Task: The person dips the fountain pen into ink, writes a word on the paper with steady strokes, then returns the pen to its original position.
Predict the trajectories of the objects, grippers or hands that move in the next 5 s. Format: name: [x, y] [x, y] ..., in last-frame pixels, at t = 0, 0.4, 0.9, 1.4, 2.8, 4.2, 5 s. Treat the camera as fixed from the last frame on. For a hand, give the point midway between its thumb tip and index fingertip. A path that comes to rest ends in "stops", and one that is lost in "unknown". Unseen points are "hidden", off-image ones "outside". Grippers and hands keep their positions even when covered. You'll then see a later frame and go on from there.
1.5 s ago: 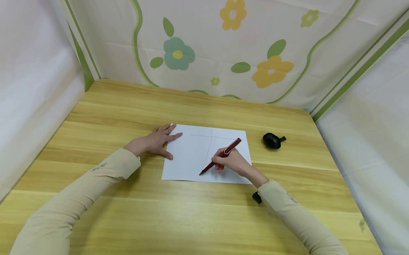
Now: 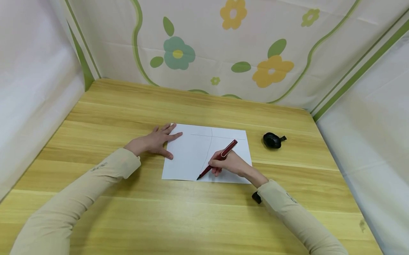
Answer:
dark red fountain pen: [217, 159] [225, 148] [238, 127] [234, 130] [237, 134] [240, 138] [243, 140]
right hand: [209, 166] [216, 151] [230, 126] [226, 129] [229, 134] [233, 138] [235, 140]

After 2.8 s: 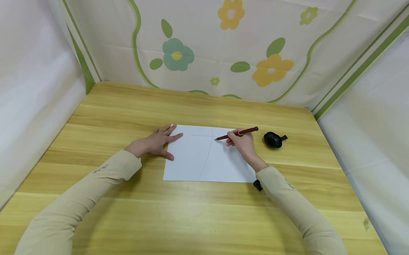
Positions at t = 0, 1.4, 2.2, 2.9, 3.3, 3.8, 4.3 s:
dark red fountain pen: [236, 134] [240, 138] [243, 140] [245, 142] [247, 143] [248, 145] [250, 146]
right hand: [228, 134] [232, 138] [235, 140] [238, 143] [239, 144] [241, 146] [242, 147]

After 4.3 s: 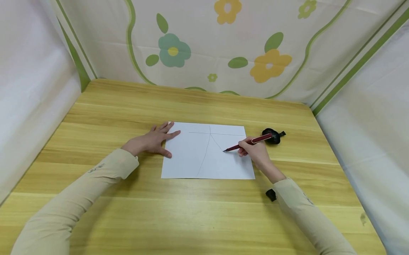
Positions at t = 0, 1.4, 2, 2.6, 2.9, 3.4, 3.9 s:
dark red fountain pen: [248, 143] [252, 146] [254, 148] [255, 149] [256, 149] [257, 150] [259, 152]
right hand: [240, 144] [244, 147] [246, 149] [247, 150] [248, 151] [249, 152] [251, 154]

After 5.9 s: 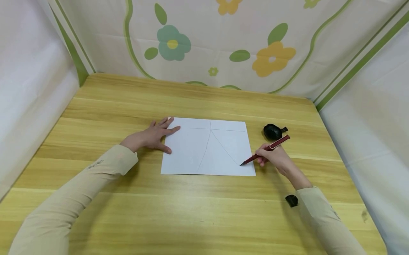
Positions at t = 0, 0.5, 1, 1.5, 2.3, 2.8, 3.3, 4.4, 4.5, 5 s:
dark red fountain pen: [265, 151] [266, 152] [268, 153] [268, 153] [272, 155] [273, 155] [274, 155] [286, 141] [283, 142] [274, 144]
right hand: [256, 154] [257, 155] [259, 157] [260, 157] [263, 159] [264, 160] [265, 160] [276, 137] [275, 137] [269, 139]

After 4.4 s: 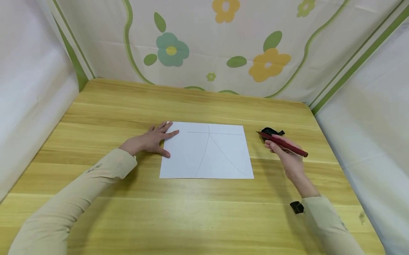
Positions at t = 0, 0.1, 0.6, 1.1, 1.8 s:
dark red fountain pen: [282, 143] [280, 144] [271, 146] [268, 147] [287, 148]
right hand: [272, 139] [271, 140] [266, 142] [269, 146] [286, 142]

